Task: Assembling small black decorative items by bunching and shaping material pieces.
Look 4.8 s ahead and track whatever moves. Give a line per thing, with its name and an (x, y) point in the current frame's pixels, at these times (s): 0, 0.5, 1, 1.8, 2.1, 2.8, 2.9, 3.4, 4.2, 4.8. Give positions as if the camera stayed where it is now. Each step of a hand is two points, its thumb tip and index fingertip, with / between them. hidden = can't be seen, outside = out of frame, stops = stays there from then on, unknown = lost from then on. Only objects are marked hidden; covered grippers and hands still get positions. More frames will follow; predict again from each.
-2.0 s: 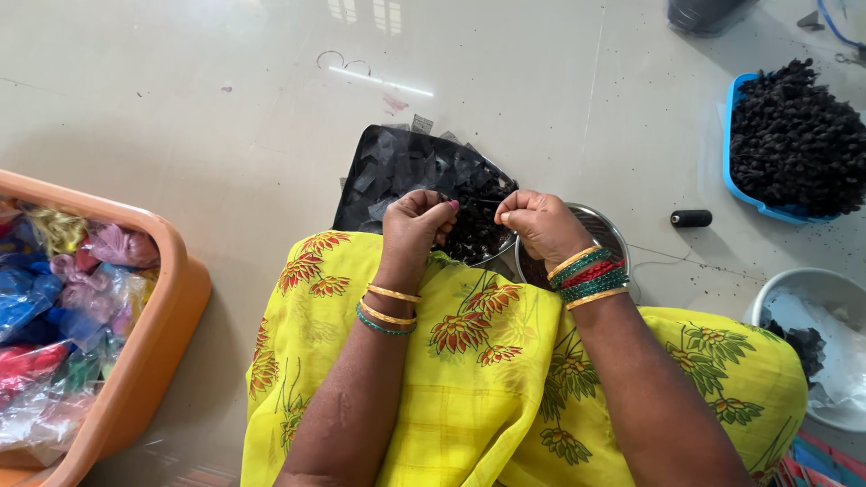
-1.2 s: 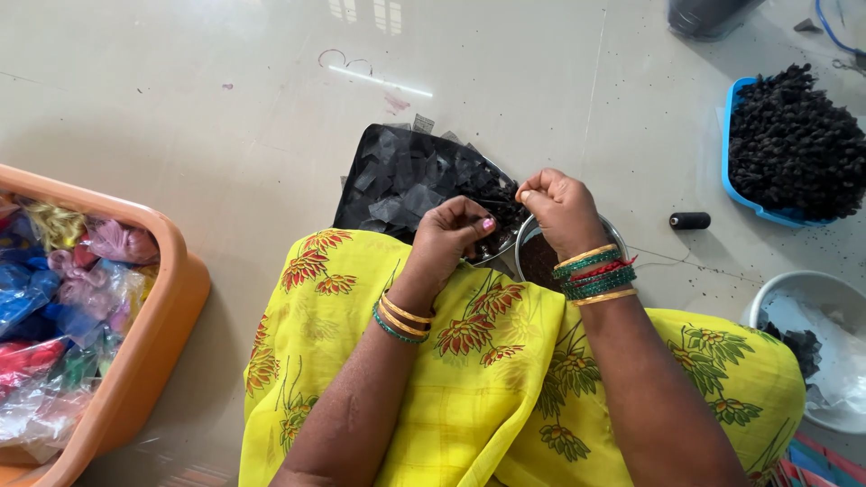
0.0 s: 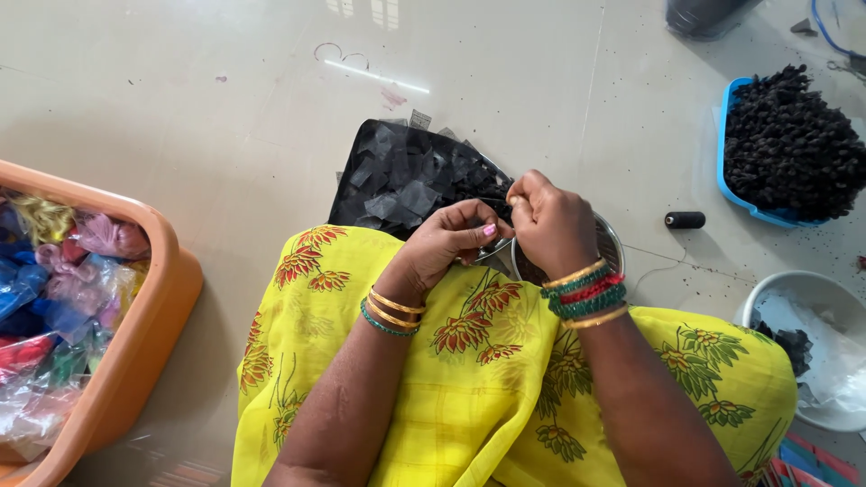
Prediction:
small black fabric bud: (495, 226) (461, 202) (469, 209) (446, 193) (439, 194) (449, 201) (463, 208) (449, 194) (443, 190) hidden
left hand: (494, 228)/(495, 227) (459, 203)/(454, 195) (465, 212)/(458, 205) (441, 195)/(445, 189) (430, 189)/(432, 184) (448, 200)/(443, 195) (459, 209)/(454, 203) (445, 199)/(439, 193) (438, 190)/(439, 189) (465, 280)/(470, 266)
right hand: (517, 198)/(517, 195) (561, 209)/(540, 161) (492, 243)/(501, 152) (490, 243)/(459, 196) (565, 208)/(570, 152) (501, 236)/(517, 144) (486, 249)/(500, 159) (490, 254)/(449, 206) (635, 201)/(642, 166) (570, 213)/(563, 203)

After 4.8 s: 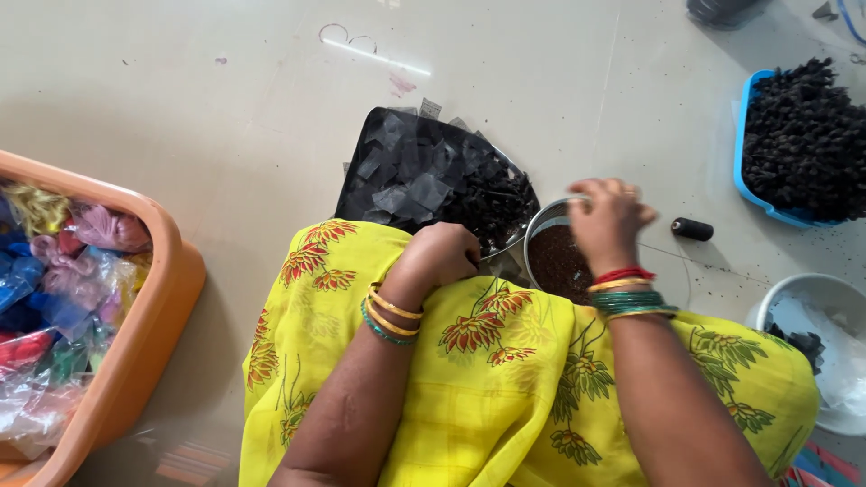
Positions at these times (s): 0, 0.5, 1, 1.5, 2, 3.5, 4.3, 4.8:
small black fabric bud: hidden hidden (495, 205) (499, 205) (494, 204) (460, 205) (484, 227) (466, 204)
left hand: (470, 272)/(475, 258) (467, 276)/(475, 266) (472, 251)/(468, 240) (467, 207)/(459, 208) (466, 207)/(459, 209) (462, 202)/(453, 209) (478, 229)/(478, 225) (465, 205)/(461, 202)
right hand: (578, 204)/(572, 195) (495, 240)/(502, 234) (500, 210)/(493, 194) (505, 199)/(503, 197) (501, 201)/(505, 202) (558, 178)/(547, 177) (495, 222)/(498, 204) (508, 227)/(499, 220)

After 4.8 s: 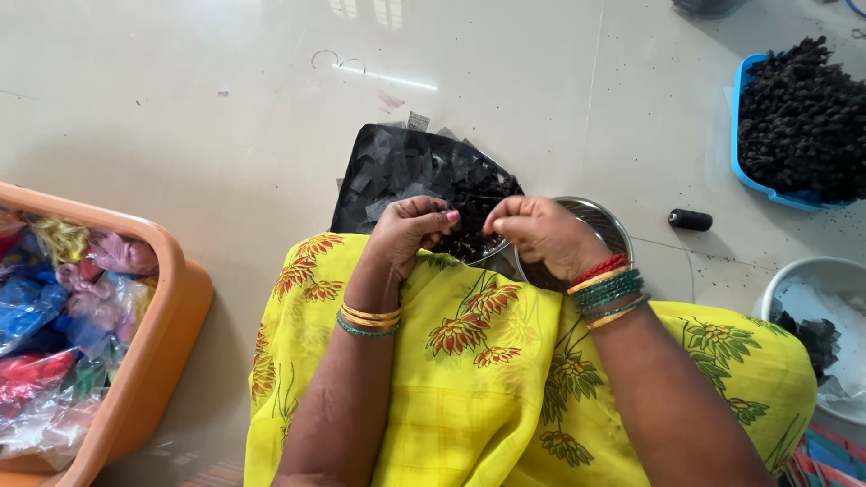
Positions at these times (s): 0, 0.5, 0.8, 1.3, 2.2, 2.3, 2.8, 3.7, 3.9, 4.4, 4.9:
small black fabric bud: (453, 212) (436, 188) (473, 222) (457, 196) (470, 209) (466, 208) (455, 207) (435, 191) (435, 191) (433, 192) (465, 211)
black thread spool: (690, 219) (690, 219) (690, 219) (690, 219) (690, 219) (690, 219) (690, 219) (665, 212) stops
left hand: (452, 213)/(449, 210) (435, 188)/(430, 189) (476, 227)/(471, 221) (460, 199)/(447, 209) (471, 211)/(467, 203) (465, 209)/(458, 199) (456, 208)/(443, 201) (439, 194)/(442, 191) (440, 195)/(445, 188) (432, 192)/(423, 191) (463, 214)/(456, 211)
right hand: (494, 231)/(485, 226) (478, 235)/(471, 241) (495, 197)/(488, 200) (502, 191)/(494, 197) (516, 210)/(510, 213) (519, 211)/(510, 212) (512, 242)/(489, 191) (487, 240)/(462, 184) (578, 187)/(578, 135) (515, 261)/(468, 226) (486, 252)/(478, 161)

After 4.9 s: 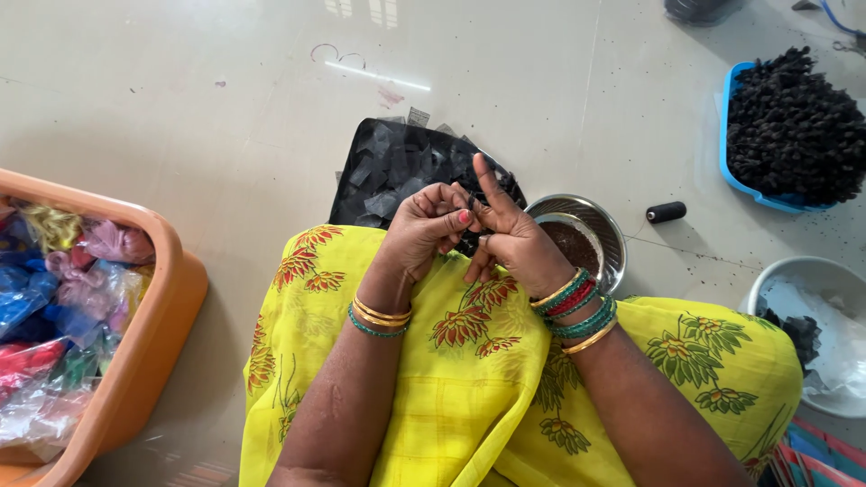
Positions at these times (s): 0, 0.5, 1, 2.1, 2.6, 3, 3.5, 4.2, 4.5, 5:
small black fabric bud: (468, 208) (438, 187) (447, 197) hidden hidden hidden hidden hidden hidden hidden
small black fabric bud: hidden hidden hidden hidden (491, 200) (492, 202) (466, 218) (451, 201) (450, 210) (483, 218)
left hand: (466, 211)/(459, 209) (440, 192)/(444, 184) (445, 198)/(446, 200) (482, 315)/(492, 312) (480, 293)/(488, 290) (458, 213)/(455, 215) (462, 221)/(461, 220) (449, 204)/(447, 202) (462, 217)/(455, 214) (484, 224)/(475, 214)
right hand: (488, 250)/(482, 159) (488, 241)/(448, 194) (621, 189)/(616, 147) (479, 249)/(478, 243) (494, 206)/(489, 197) (503, 200)/(500, 204) (477, 218)/(475, 218) (495, 218)/(491, 218) (502, 205)/(497, 205) (500, 201)/(496, 203)

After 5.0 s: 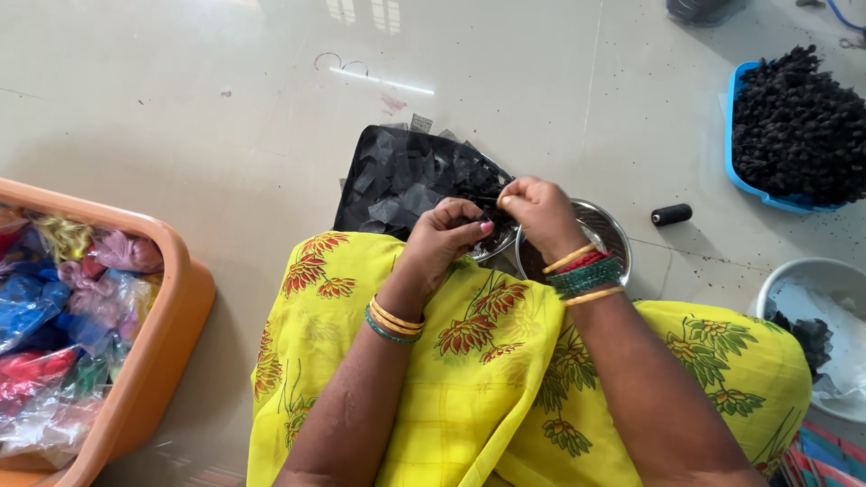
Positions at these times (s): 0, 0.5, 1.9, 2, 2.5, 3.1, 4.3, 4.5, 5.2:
small black fabric bud: (484, 221) (452, 193) (455, 202) (439, 196) (425, 188) (437, 199) (454, 226) hidden hidden
left hand: (486, 226)/(477, 216) (449, 195)/(449, 194) (454, 203)/(446, 201) (442, 198)/(434, 196) (427, 190)/(431, 184) (445, 202)/(438, 196) (454, 225)/(452, 217) (468, 280)/(481, 278) (471, 292)/(484, 295)
right hand: (502, 203)/(498, 205) (471, 234)/(467, 237) (480, 252)/(466, 170) (483, 247)/(452, 186) (573, 187)/(576, 136) (491, 235)/(494, 148) (616, 211)/(597, 184) (600, 207)/(598, 173) (471, 234)/(465, 235)

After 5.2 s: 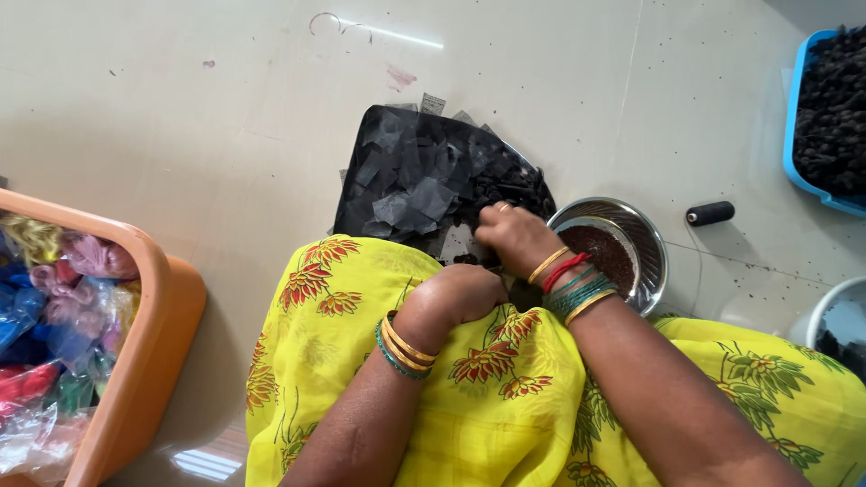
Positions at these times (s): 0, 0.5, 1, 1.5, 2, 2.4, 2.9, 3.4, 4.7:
small black fabric bud: hidden hidden hidden (505, 227) (507, 228) (499, 233) (485, 234) (483, 230) (474, 207)
left hand: (491, 304)/(505, 307) (490, 306)/(503, 307) (489, 302)/(503, 303) (487, 307)/(500, 303) (487, 306)/(498, 299) (479, 233)/(474, 229) (482, 237)/(481, 234) (477, 228)/(474, 221) (471, 209)/(473, 207)
right hand: (493, 242)/(486, 244) (508, 229)/(496, 219) (497, 233)/(503, 217) (509, 231)/(504, 216) (522, 220)/(520, 217) (520, 230)/(518, 224) (501, 242)/(498, 240) (504, 248)/(495, 222) (486, 255)/(478, 257)

